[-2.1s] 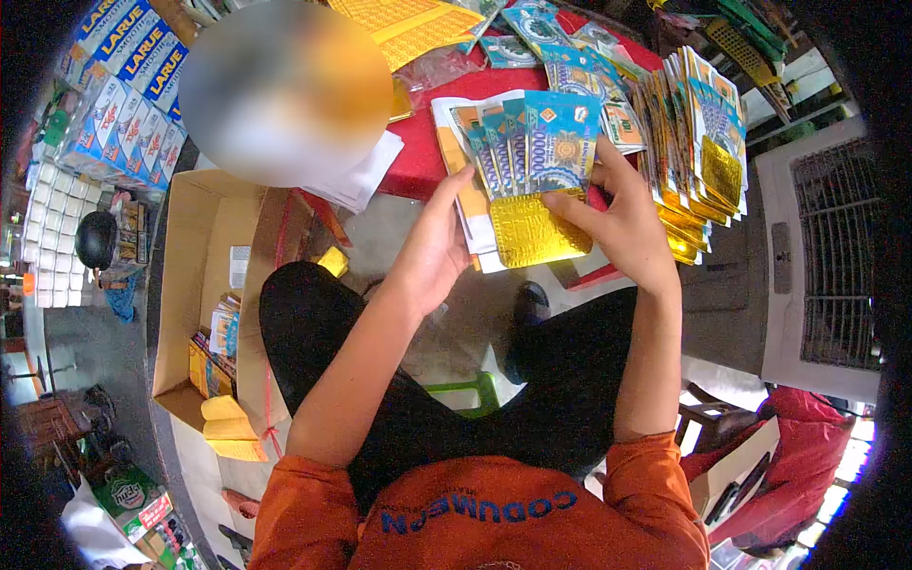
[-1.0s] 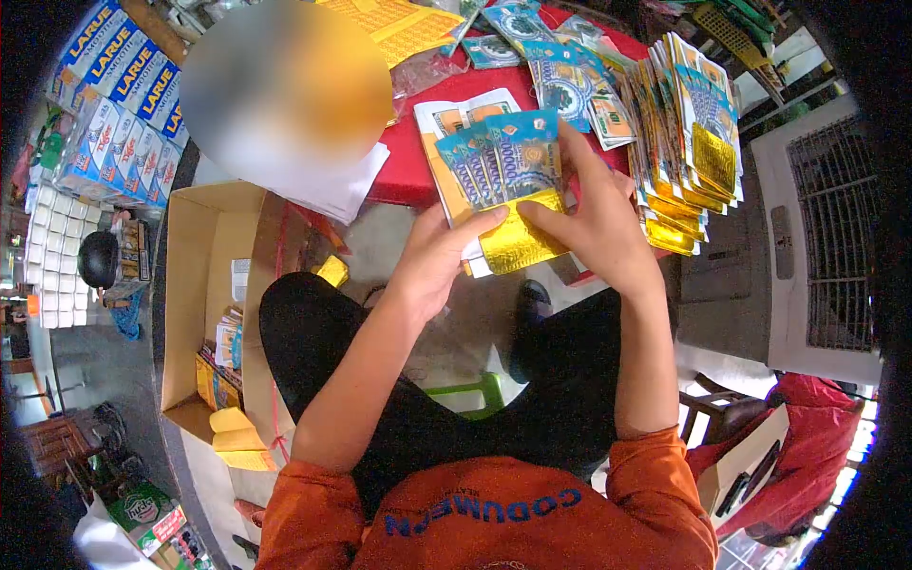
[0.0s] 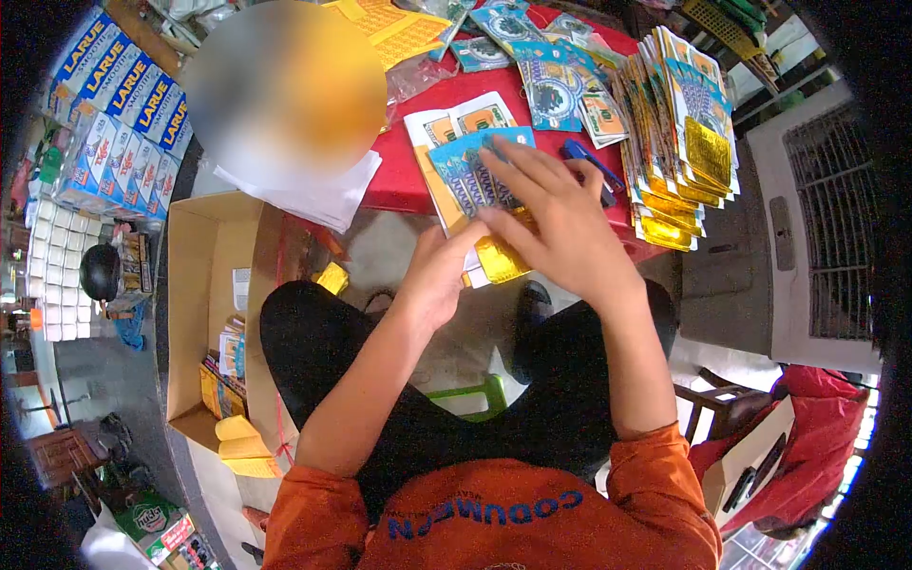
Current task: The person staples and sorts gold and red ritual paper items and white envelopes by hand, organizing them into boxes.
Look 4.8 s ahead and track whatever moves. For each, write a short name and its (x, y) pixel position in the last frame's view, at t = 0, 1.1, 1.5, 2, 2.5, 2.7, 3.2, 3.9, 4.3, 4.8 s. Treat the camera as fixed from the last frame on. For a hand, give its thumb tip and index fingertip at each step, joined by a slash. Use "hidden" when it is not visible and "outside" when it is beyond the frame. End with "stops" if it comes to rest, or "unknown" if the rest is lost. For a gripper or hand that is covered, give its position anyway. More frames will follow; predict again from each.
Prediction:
bundle of blue joss money with gold foil and yellow backing: (473, 185) (475, 186) (492, 179) (490, 165) (497, 152) (500, 151) (500, 159) (501, 165) stops
blue stapler: (589, 167) (589, 167) (589, 167) (640, 171) (613, 235) (576, 248) (558, 220) (551, 224) (555, 230) (580, 202)
left hand: (487, 218)/(492, 209) (495, 220)/(493, 212) (495, 204)/(492, 193) (478, 180)/(477, 167) (492, 169)/(489, 157) (500, 167)/(495, 155) (514, 184)/(515, 178) (520, 179)/(518, 173) (531, 188)/(520, 176) (512, 177)/(514, 173)
right hand: (497, 211)/(498, 161) (511, 186)/(515, 141) (594, 190)/(620, 165) (656, 172)/(626, 155) (625, 231)/(596, 224) (578, 271)/(579, 262) (556, 217)/(546, 226) (546, 215)/(544, 231) (548, 216)/(549, 236) (573, 202)/(564, 218)

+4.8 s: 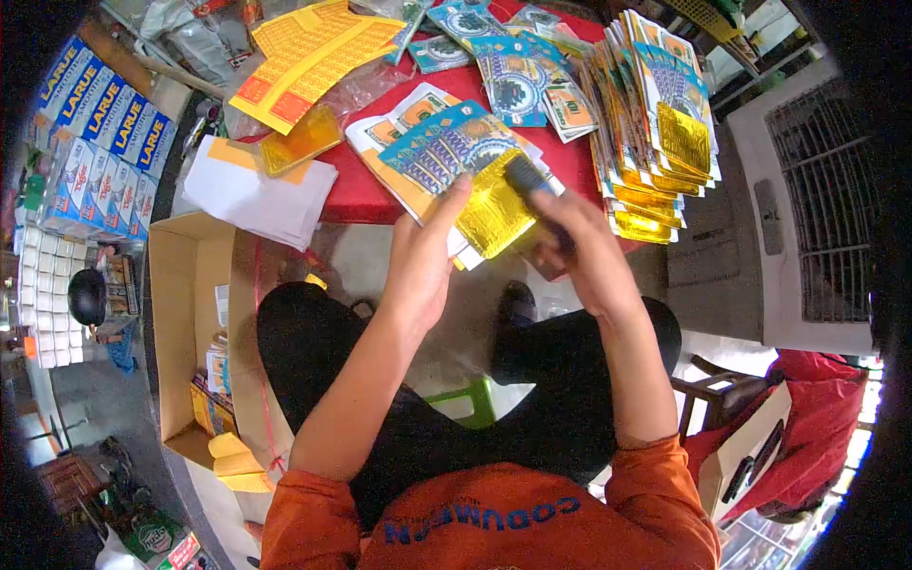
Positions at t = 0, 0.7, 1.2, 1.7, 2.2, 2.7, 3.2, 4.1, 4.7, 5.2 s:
bundle of blue joss money with gold foil and yellow backing: (456, 172) (474, 140) (495, 189) (462, 185) (450, 187) stops
blue stapler: (542, 202) (711, 178) (679, 156) (501, 115) (447, 126) (442, 137) (430, 147) (444, 131) (431, 144) (442, 137)
left hand: (465, 182)/(471, 176) (449, 220)/(461, 184) (461, 233)/(441, 162) (449, 255)/(417, 177) (434, 249)/(410, 177) stops
right hand: (533, 203)/(526, 220) (713, 181)/(695, 177) (680, 157)/(673, 134) (488, 127)/(506, 126) (434, 142)/(460, 130) (436, 157)/(445, 130) (431, 169)/(426, 140) (442, 154)/(454, 137) (433, 168)/(439, 144) (438, 165)/(452, 142)

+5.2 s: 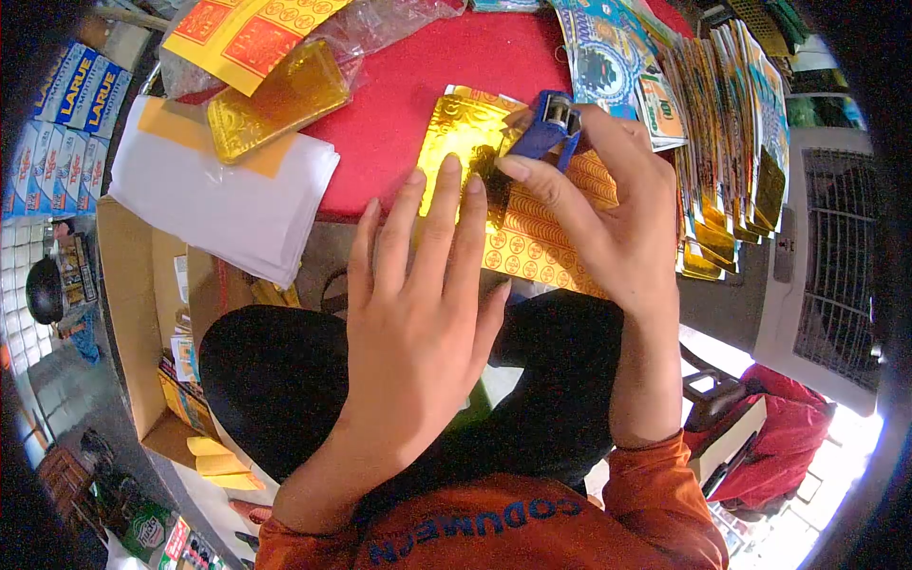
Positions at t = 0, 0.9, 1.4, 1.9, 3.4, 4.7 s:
bundle of blue joss money with gold foil and yellow backing: (519, 199) (531, 199) (576, 210) (601, 209) (570, 199) (693, 288)
blue stapler: (542, 135) (594, 130) (751, 178) (697, 163) (661, 202) (792, 234)
left hand: (490, 292)/(478, 189) (506, 283)/(499, 182) (483, 265)/(516, 181) (522, 269)/(558, 189) (596, 315)/(637, 250) (695, 370)/(711, 338)
right hand: (522, 176)/(547, 141) (583, 165)/(601, 131) (775, 205)/(774, 194) (727, 219)/(744, 192) (680, 240)/(698, 213) (821, 290)/(820, 260)

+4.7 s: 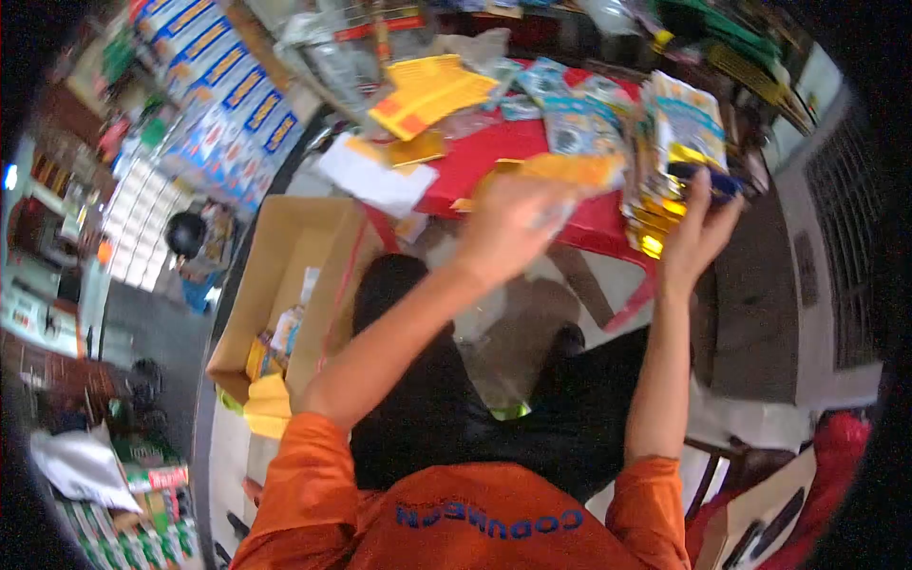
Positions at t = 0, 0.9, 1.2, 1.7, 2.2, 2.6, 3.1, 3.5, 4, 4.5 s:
bundle of blue joss money with gold foil and yellow backing: (549, 177) (483, 186) (496, 175) (674, 140) (685, 151) (686, 147) (694, 148) (694, 144) stops
blue stapler: (705, 180) (570, 189) stops
yellow joss sheet with red print: (430, 103) (430, 103) (430, 103) (430, 103) (430, 103) (430, 103) (430, 103) (430, 103) (430, 103) (436, 79)
left hand: (565, 214)/(565, 194) (417, 120)/(437, 121) (425, 117)/(448, 117) (465, 120)/(499, 126) (466, 130)/(493, 131) (493, 143)/(514, 147) (692, 178)/(673, 142) (679, 163)/(666, 131) (516, 130)/(507, 103) (412, 103)/(407, 94)
right hand: (700, 174)/(707, 166) (562, 163)/(570, 144) (534, 178)/(541, 159) (697, 162)/(716, 153) (736, 165)/(744, 150) (728, 171)/(743, 167) (728, 174)/(744, 172) (721, 177)/(744, 174) (669, 153)/(677, 137) (522, 123)/(524, 104)

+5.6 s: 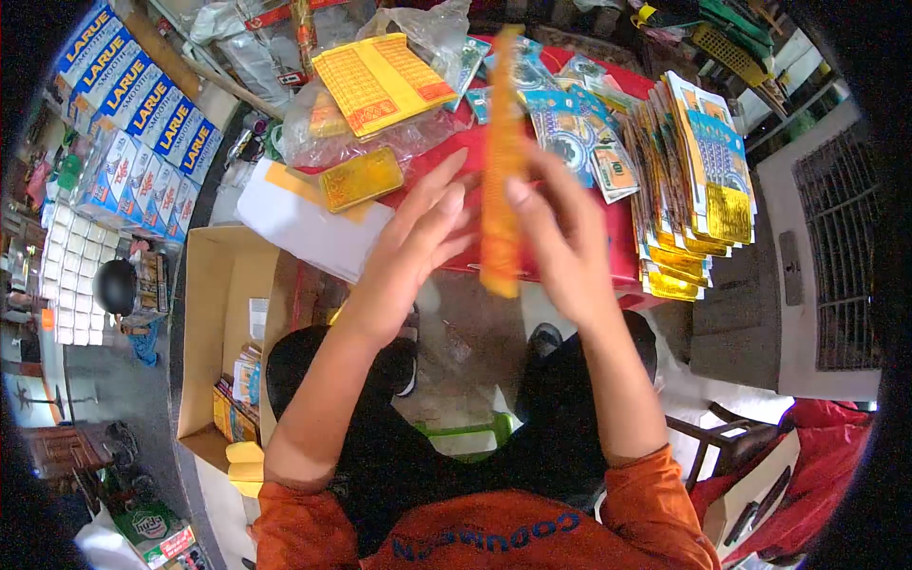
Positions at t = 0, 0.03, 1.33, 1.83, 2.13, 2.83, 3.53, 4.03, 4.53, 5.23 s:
yellow joss sheet with red print: (503, 164) (474, 178) (471, 193) (468, 181) (466, 181) (469, 205) stops
stack of white joss papers with black print: (258, 318) (258, 318) (258, 318) (258, 318) (258, 318) (258, 318) (258, 318) (258, 318) (265, 306) (192, 322)
left hand: (454, 196)/(461, 166) (454, 195)/(464, 167) (447, 213)/(426, 179) (453, 220)/(439, 182) (413, 229)/(391, 186) (210, 405)/(215, 389) (266, 330)/(269, 334) (263, 322)/(274, 327) (275, 314)/(277, 313) (200, 327)/(203, 318)
right hand: (513, 190)/(510, 155) (500, 198)/(490, 167) (457, 288)/(454, 234) (461, 283)/(454, 235) (447, 265)/(441, 232) (303, 389)/(293, 369) (237, 420)/(226, 402) (238, 408)/(220, 391) (238, 412)/(223, 396) (231, 379)/(223, 355)

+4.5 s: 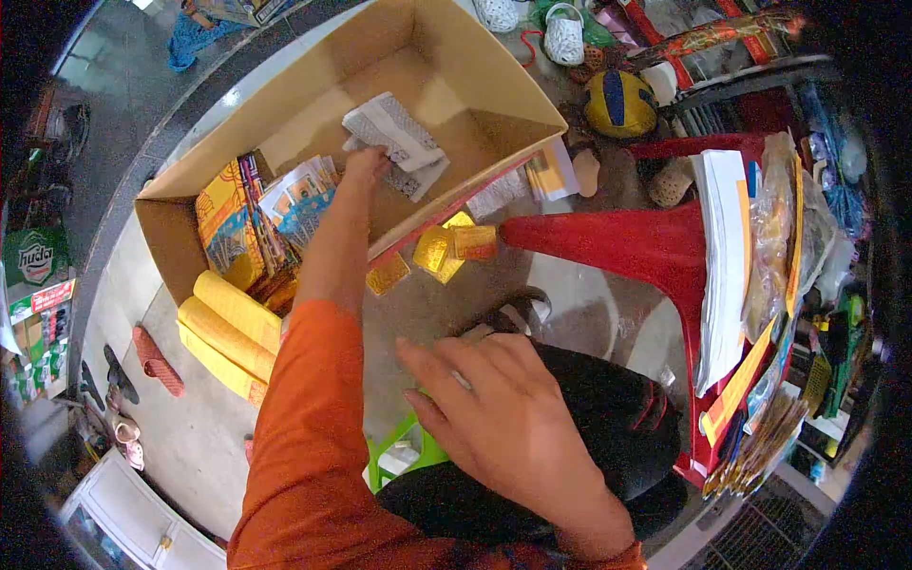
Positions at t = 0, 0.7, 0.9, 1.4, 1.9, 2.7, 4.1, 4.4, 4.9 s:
stack of white joss papers with black print: (392, 133) (457, 134) (540, 233) (708, 365) outside (436, 305) (501, 165) (528, 129) (573, 156)
white joss sheets with black coin print: hidden hidden hidden hidden hidden (586, 389) (781, 452) (782, 426) (794, 439)
left hand: (381, 144)/(382, 145) (392, 126)/(401, 112) (394, 204)/(383, 126) (496, 315)/(499, 223) (371, 454)/(573, 415) (385, 267)/(454, 273) (477, 149)/(465, 138) (509, 119)/(518, 105) (520, 113)/(498, 89)
right hand: (429, 402)/(416, 354) (524, 384)/(546, 330) (631, 335)/(611, 287) (643, 397)/(680, 345) (475, 552)/(528, 452) (611, 404)/(624, 374) (764, 507)/(776, 485) (769, 502)/(781, 478) (790, 485)/(798, 469)

